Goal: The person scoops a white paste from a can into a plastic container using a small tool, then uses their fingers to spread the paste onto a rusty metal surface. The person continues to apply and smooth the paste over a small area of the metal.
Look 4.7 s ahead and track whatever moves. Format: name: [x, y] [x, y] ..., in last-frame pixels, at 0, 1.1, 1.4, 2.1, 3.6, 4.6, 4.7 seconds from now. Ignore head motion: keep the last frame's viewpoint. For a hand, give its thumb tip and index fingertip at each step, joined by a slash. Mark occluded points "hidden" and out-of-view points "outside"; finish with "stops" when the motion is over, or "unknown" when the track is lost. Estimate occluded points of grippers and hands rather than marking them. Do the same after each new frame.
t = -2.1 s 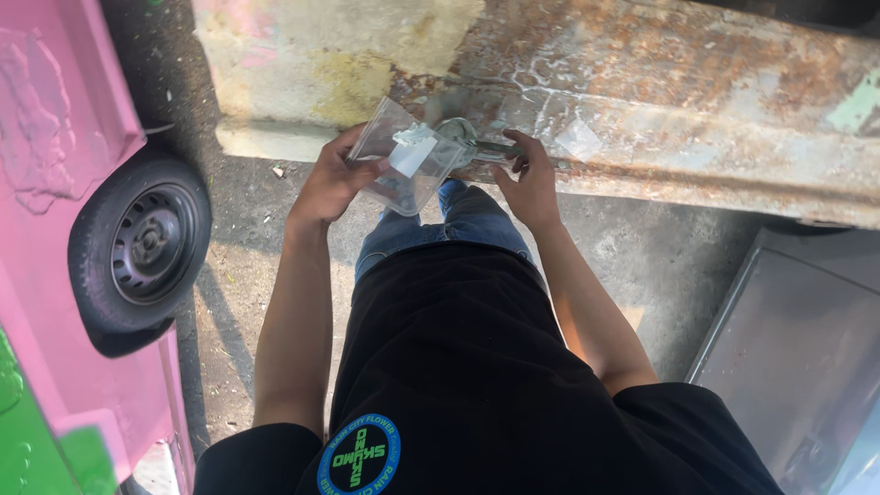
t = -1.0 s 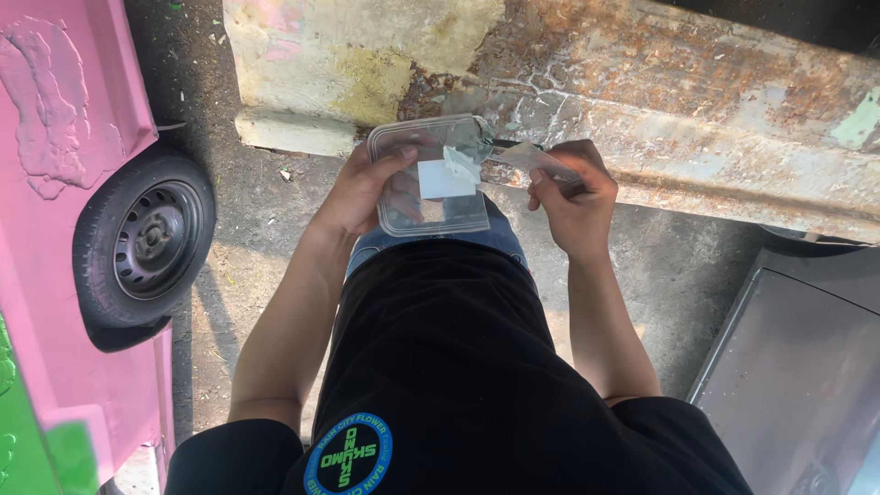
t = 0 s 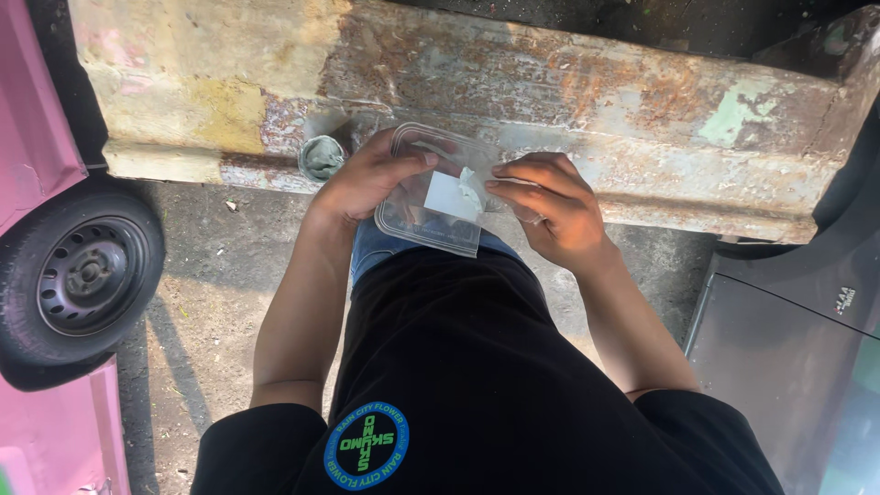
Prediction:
clear plastic container lid: [435, 190] [419, 114] [430, 120] [435, 128] [439, 97] [421, 107] [422, 111]
small translucent plastic spreader: [514, 197] [493, 134] [489, 119] [477, 128] [474, 99] [471, 122] [478, 121]
left hand: [434, 161]/[448, 149] [411, 74]/[432, 68] [421, 82]/[439, 75] [432, 92]/[449, 84] [423, 90]/[418, 66] [393, 53]/[413, 57] [393, 59]/[411, 63]
right hand: [502, 196]/[490, 186] [501, 154]/[488, 145] [489, 151]/[485, 139] [494, 148]/[468, 138] [491, 105]/[482, 95] [498, 147]/[460, 135] [505, 139]/[473, 134]

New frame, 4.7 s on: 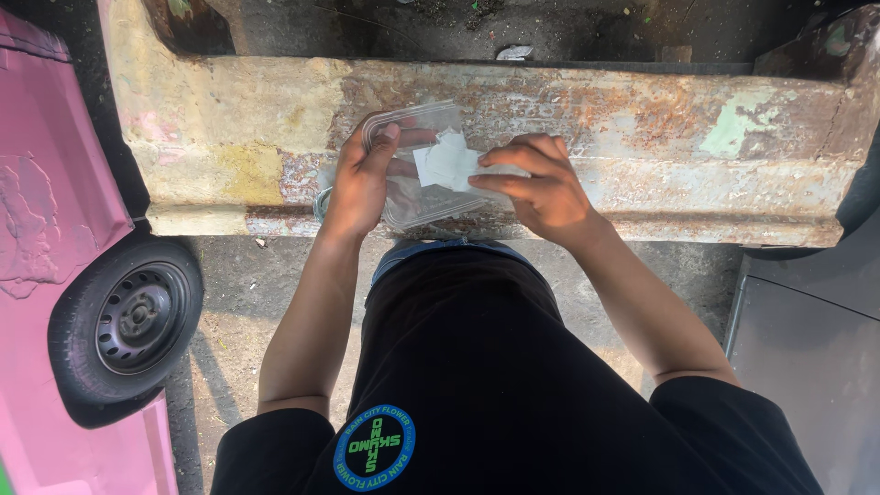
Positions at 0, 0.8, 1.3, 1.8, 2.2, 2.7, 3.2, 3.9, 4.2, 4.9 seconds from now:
clear plastic container lid: [424, 162] [447, 140] [430, 158] [440, 172] [438, 176] [439, 162] [448, 168] [434, 177] [423, 165] [436, 166]
small translucent plastic spreader: [474, 170] [472, 157] [467, 158] [461, 158] [478, 146] [477, 163] [480, 140] [481, 159] [462, 188] [480, 169]
left hand: [393, 122]/[411, 119] [439, 145]/[429, 123] [402, 122]/[419, 116] [411, 130]/[427, 125] [417, 137]/[431, 126] [424, 137]/[428, 119] [432, 158]/[434, 140] [408, 140]/[421, 129] [397, 131]/[411, 122] [414, 138]/[426, 126]
right hand: [504, 180]/[471, 180] [486, 158]/[476, 145] [488, 177]/[458, 168] [486, 180]/[461, 166] [499, 166]/[482, 151] [482, 177]/[472, 161] [501, 151]/[495, 138] [510, 178]/[485, 168] [486, 198]/[461, 193] [486, 174]/[474, 162]

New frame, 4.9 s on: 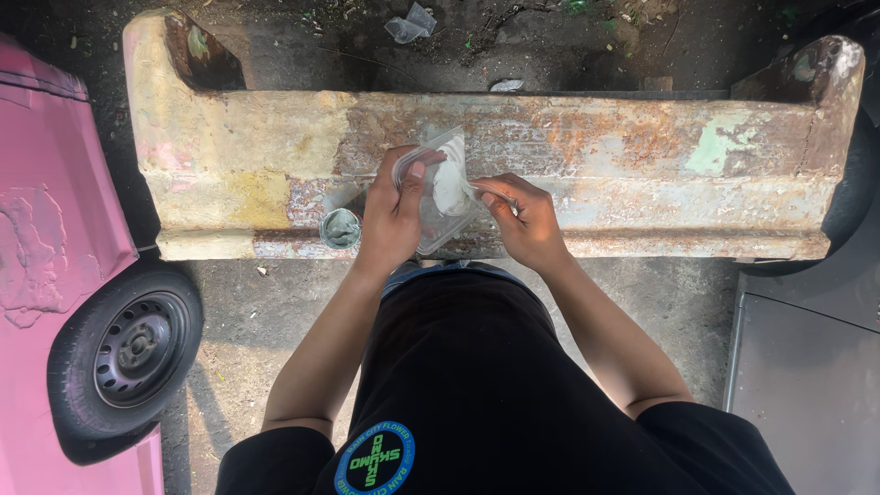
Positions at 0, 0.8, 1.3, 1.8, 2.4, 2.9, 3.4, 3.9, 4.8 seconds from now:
clear plastic container lid: [439, 188] [457, 182] [441, 203] [432, 202] [431, 195] [448, 213] [450, 206] [448, 206] [438, 188]
small translucent plastic spreader: [480, 191] [478, 182] [479, 207] [494, 212] [491, 194] [453, 179] [454, 182] [447, 203] [493, 182]
left hand: [418, 162]/[428, 152] [454, 199]/[444, 166] [401, 165]/[421, 162] [387, 164]/[412, 160] [388, 162]/[406, 157] [436, 172]/[440, 166] [428, 166]/[437, 163] [426, 161]/[441, 163] [405, 152]/[417, 149]
right hand: [486, 196]/[474, 184] [491, 190]/[484, 183] [497, 214]/[476, 207] [503, 225]/[492, 219] [501, 207]/[493, 196] [479, 198]/[450, 177] [487, 207]/[454, 185] [477, 223]/[445, 213] [507, 188]/[496, 166]

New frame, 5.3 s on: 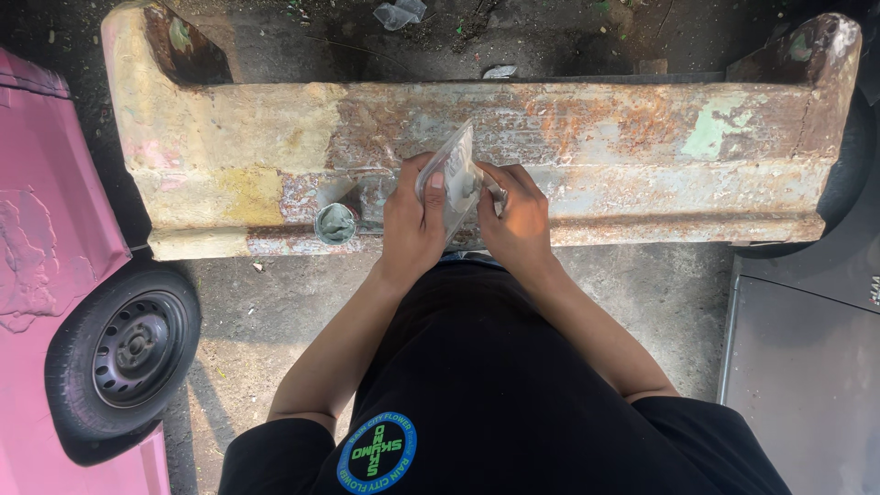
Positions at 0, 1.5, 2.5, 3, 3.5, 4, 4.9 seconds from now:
clear plastic container lid: [451, 182] [423, 185] [433, 196] [429, 198] [438, 191] [438, 186] [458, 183]
small translucent plastic spreader: [483, 182] [495, 192] [464, 205] [462, 208] [473, 193] [463, 203] [519, 178]
left hand: [434, 175]/[436, 157] [379, 154]/[395, 146] [411, 160]/[423, 156] [405, 163]/[420, 160] [416, 168]/[420, 162] [425, 177]/[418, 161] [422, 152]/[442, 150]
right hand: [485, 190]/[477, 160] [514, 203]/[497, 198] [480, 218]/[459, 217] [483, 224]/[465, 227] [488, 198]/[473, 180] [470, 204]/[468, 191] [534, 178]/[530, 172]

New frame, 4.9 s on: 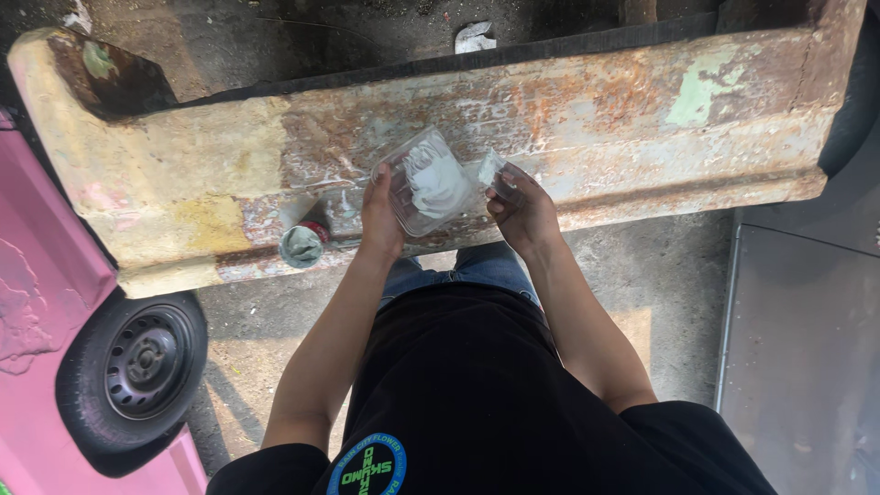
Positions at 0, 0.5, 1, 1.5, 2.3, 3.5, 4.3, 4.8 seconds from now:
clear plastic container lid: [426, 182] [417, 123] [405, 143] [414, 136] [419, 136] [426, 136] [419, 140] [416, 136]
small translucent plastic spreader: [491, 169] [507, 98] [484, 87] [489, 157] [493, 152] [492, 75] [486, 82] [498, 153]
left hand: [382, 156]/[405, 147] [363, 120]/[381, 102] [354, 122]/[376, 111] [363, 105]/[382, 100] [370, 105]/[391, 97] [377, 93]/[396, 89] [370, 95]/[394, 87] [364, 91]/[390, 84]
right hand: [506, 168]/[502, 160] [508, 85]/[499, 66] [489, 99]/[467, 85] [495, 165]/[473, 148] [496, 167]/[471, 146] [489, 73]/[469, 49] [484, 86]/[460, 65] [491, 145]/[465, 128]

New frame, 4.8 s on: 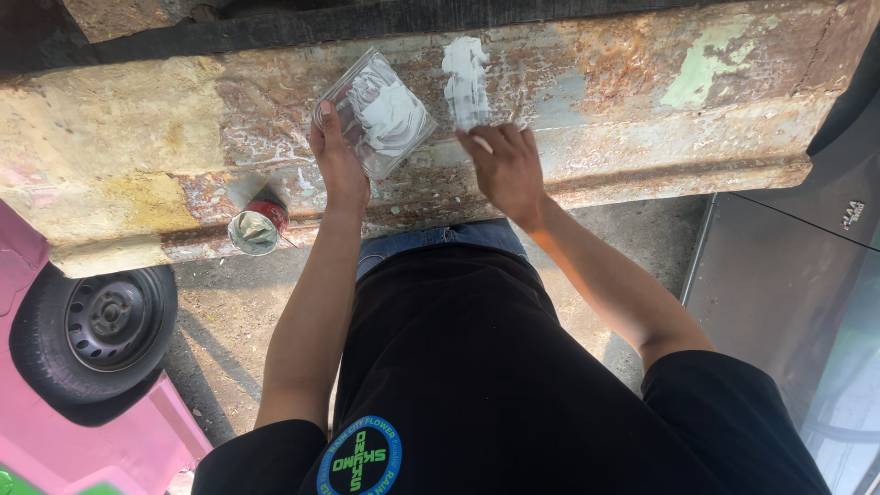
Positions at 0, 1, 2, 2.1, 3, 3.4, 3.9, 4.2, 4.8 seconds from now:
small translucent plastic spreader: [472, 133] [450, 49] [475, 127] [476, 145] [470, 133] [473, 50] [483, 107] [463, 50] [473, 42]
right hand: [464, 123]/[435, 102] [445, 37]/[416, 23] [468, 140]/[440, 103] [474, 156]/[445, 123] [459, 142]/[436, 103] [462, 55]/[432, 13] [475, 105]/[446, 68] [449, 67]/[425, 16] [471, 41]/outside

